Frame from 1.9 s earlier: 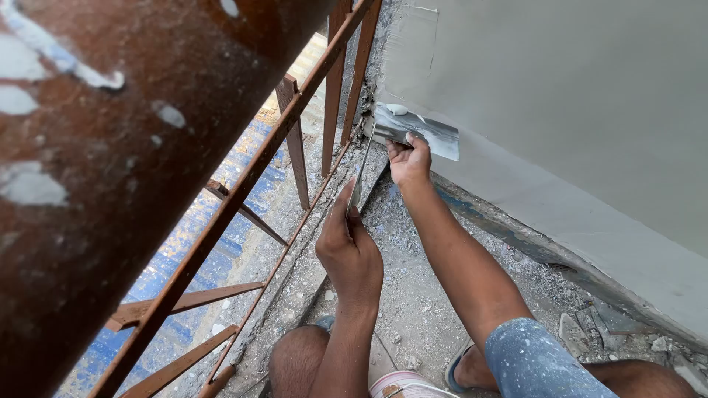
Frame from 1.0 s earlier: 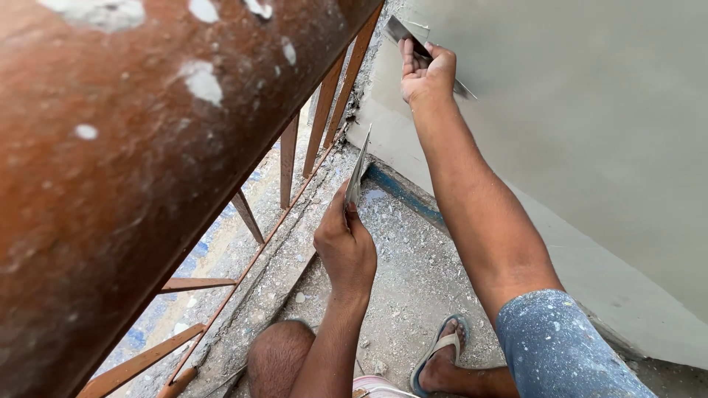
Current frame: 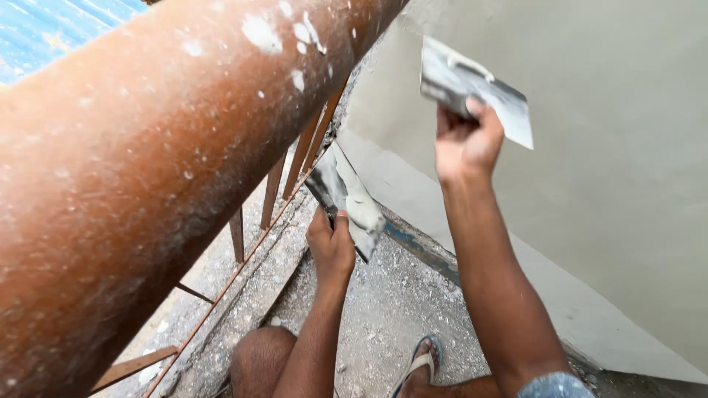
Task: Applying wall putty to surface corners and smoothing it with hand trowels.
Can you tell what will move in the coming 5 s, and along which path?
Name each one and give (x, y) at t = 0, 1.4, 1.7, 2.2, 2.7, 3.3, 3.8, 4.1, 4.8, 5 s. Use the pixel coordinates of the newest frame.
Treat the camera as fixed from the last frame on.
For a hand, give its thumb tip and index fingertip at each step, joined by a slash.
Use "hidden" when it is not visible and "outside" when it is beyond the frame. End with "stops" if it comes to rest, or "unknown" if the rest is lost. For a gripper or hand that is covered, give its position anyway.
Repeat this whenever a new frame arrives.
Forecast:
rectangular steel putty blade: (476, 92) (461, 106) (518, 71) (534, 286) (505, 291) (557, 379) (505, 327) (503, 326) (490, 374) (499, 317)
rectangular steel putty blade: (345, 201) (394, 212) (394, 219) (413, 216) (476, 248) (418, 320) (419, 329) (447, 288) (410, 307) (394, 314)
left hand: (340, 212)/(344, 209) (361, 206)/(366, 202) (364, 215)/(368, 210) (378, 205)/(386, 209) (464, 273)/(459, 266) (424, 312)/(425, 287) (404, 321)/(404, 302) (433, 305)/(422, 279) (400, 292)/(415, 293) (378, 286)/(383, 291)
right hand: (474, 104)/(478, 83) (468, 96)/(455, 97) (530, 58)/(514, 62) (526, 277)/(528, 251) (520, 298)/(531, 282) (561, 379)/(546, 352) (528, 349)/(520, 331) (521, 336)/(518, 322) (510, 372)/(513, 362) (506, 325)/(503, 309)

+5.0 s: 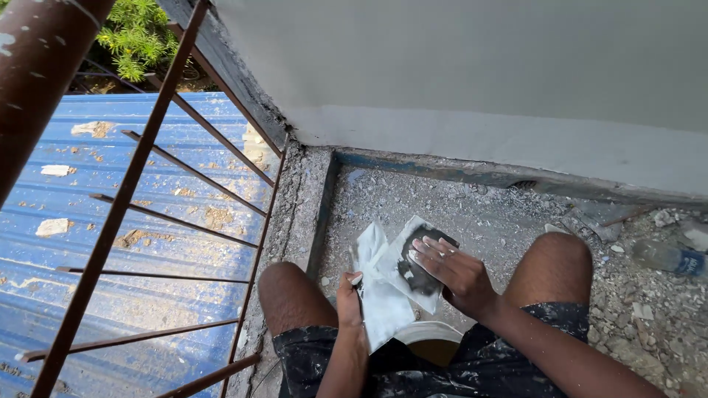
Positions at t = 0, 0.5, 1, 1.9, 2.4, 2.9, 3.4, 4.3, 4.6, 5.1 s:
rectangular steel putty blade: (418, 263) (428, 223) (452, 229) (460, 350) (505, 337) (577, 300) (572, 336) hidden hidden (585, 230)
rectangular steel putty blade: (381, 290) (362, 273) (369, 266) (360, 294) (414, 284) (467, 264) (450, 277) (480, 260) (472, 269) (534, 242)
left hand: (354, 273)/(364, 275) (334, 244)/(348, 241) (356, 234)/(362, 244) (346, 271)/(352, 283) (405, 267)/(413, 274) (458, 250)/(464, 255) (437, 265)/(442, 267) (457, 241)/(467, 249) (453, 251)/(462, 256) (512, 211)/(518, 218)
right hand: (434, 265)/(415, 255) (436, 234)/(435, 234) (460, 226)/(459, 236) (476, 353)/(472, 359) (515, 345)/(511, 348) (586, 307)/(582, 309) (571, 330)/(577, 312) (486, 309)/(486, 297) (489, 306)/(485, 293) (583, 246)/(584, 214)

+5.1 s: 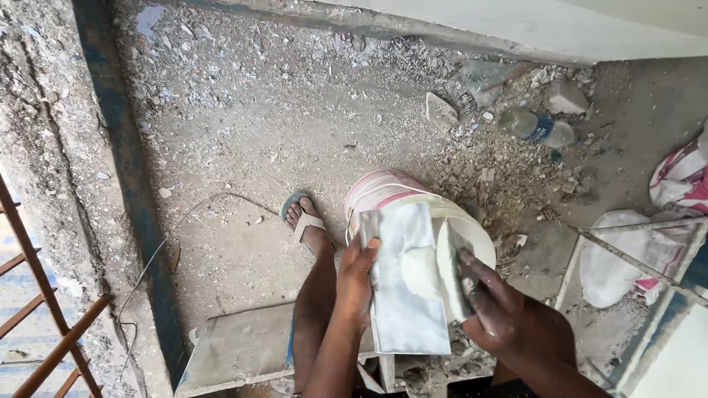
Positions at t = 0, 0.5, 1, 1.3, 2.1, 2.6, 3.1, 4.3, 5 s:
rectangular steel putty blade: (457, 272) (490, 253) (523, 157) (573, 152) (565, 239) outside (611, 176) (596, 158) (581, 88)
rectangular steel putty blade: (404, 279) (400, 245) (417, 197) (460, 189) (703, 170) (530, 170) (591, 178) (567, 144) (534, 167)
left hand: (375, 240)/(383, 227) (355, 218)/(365, 186) (384, 156)/(396, 129) (448, 149)/(460, 128) outside (550, 123)/(550, 127) (605, 141)/(597, 145) (567, 134)/(577, 118) (566, 143)/(543, 111)
right hand: (454, 282)/(457, 262) (492, 262)/(474, 264) (548, 161)/(549, 139) (580, 166)/(594, 140) (563, 248)/(564, 242) outside (612, 176)/(601, 178) (595, 166)/(597, 156) (590, 90)/(584, 87)

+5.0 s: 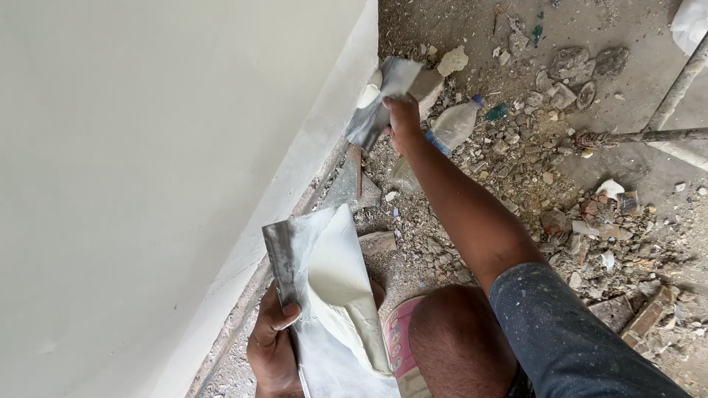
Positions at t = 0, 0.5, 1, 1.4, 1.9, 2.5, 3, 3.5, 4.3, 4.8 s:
rectangular steel putty blade: (382, 103) (394, 127) (386, 103) (375, 105) (385, 88) (395, 110) (385, 87) (379, 72) (470, 339) (436, 137)
rectangular steel putty blade: (330, 312) (334, 309) (339, 304) (344, 298) (347, 299) (339, 298) (342, 295) (347, 310) (406, 290) (366, 294)
left hand: (291, 308)/(295, 269) (296, 307)/(308, 263) (302, 309)/(309, 262) (311, 306)/(327, 256) (312, 307)/(323, 257) (305, 305)/(320, 255) (304, 302)/(318, 250) (310, 321)/(325, 267) (376, 289)/(397, 268) (327, 295)/(349, 265)
right hand: (384, 97)/(385, 95) (396, 129)/(400, 122) (382, 102)/(386, 99) (371, 116)/(378, 122) (377, 90)/(380, 86) (395, 111)/(404, 108) (377, 93)/(386, 90) (363, 84)/(368, 67) (447, 323)/(454, 315) (440, 136)/(444, 125)

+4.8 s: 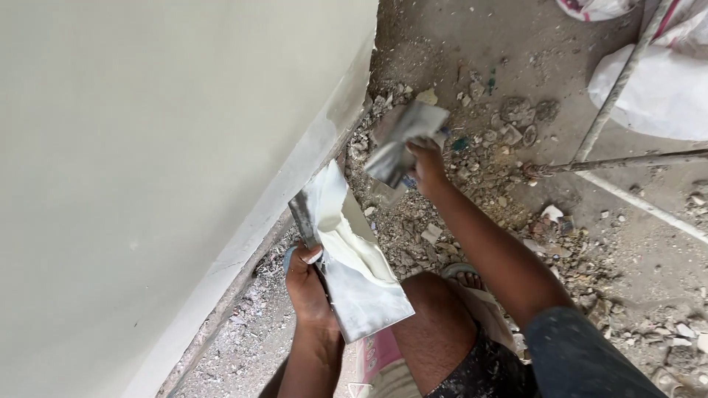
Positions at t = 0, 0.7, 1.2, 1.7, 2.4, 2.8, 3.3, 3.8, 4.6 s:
rectangular steel putty blade: (405, 144) (360, 87) (358, 50) (427, 101) (394, 89) (418, 32) (480, 217) (419, 103) (531, 161)
rectangular steel putty blade: (350, 251) (341, 242) (346, 252) (354, 252) (360, 237) (364, 230) (427, 245) (385, 236) (372, 197)
left hand: (317, 248)/(336, 228) (301, 239)/(313, 220) (304, 251)/(317, 230) (317, 251)/(327, 227) (325, 234)/(328, 209) (333, 232)/(335, 206) (387, 219)/(407, 214) (339, 214)/(356, 207) (338, 216)/(350, 201)
right hand: (408, 142)/(411, 135) (359, 91)/(356, 91) (351, 58)/(352, 49) (432, 117)/(439, 110) (408, 104)/(405, 92) (431, 56)/(432, 34) (485, 206)/(472, 187) (429, 104)/(431, 94) (549, 173)/(540, 176)

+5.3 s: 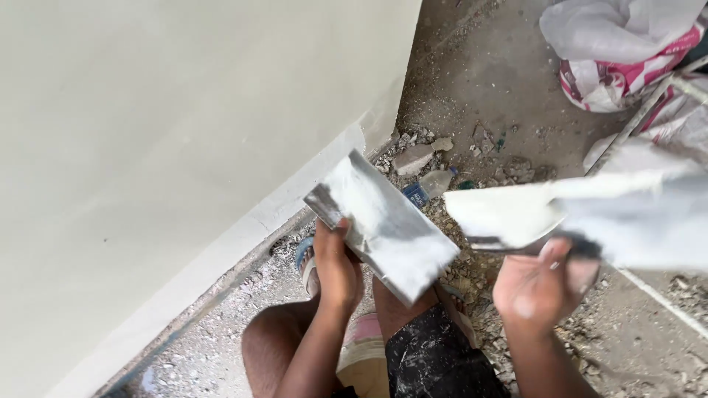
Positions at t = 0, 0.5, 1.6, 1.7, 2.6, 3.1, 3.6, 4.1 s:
rectangular steel putty blade: (586, 219) (428, 240) (433, 124) (418, 142) (396, 127) (406, 91) (401, 87) (403, 276)
rectangular steel putty blade: (382, 227) (386, 266) (347, 242) (346, 240) (350, 244) (354, 237) (344, 220) (361, 228)
left hand: (350, 222)/(357, 222) (346, 252)/(370, 245) (321, 241)/(335, 227) (322, 235)/(336, 226) (322, 235)/(329, 221) (318, 240)/(329, 237) (317, 228)/(327, 220) (347, 227)/(367, 218)
right hand: (548, 251)/(573, 236) (424, 238)/(428, 225) (431, 132)/(441, 127) (418, 148)/(429, 147) (392, 129)/(406, 124) (394, 99)/(423, 85) (399, 106)/(412, 96) (384, 265)/(391, 246)

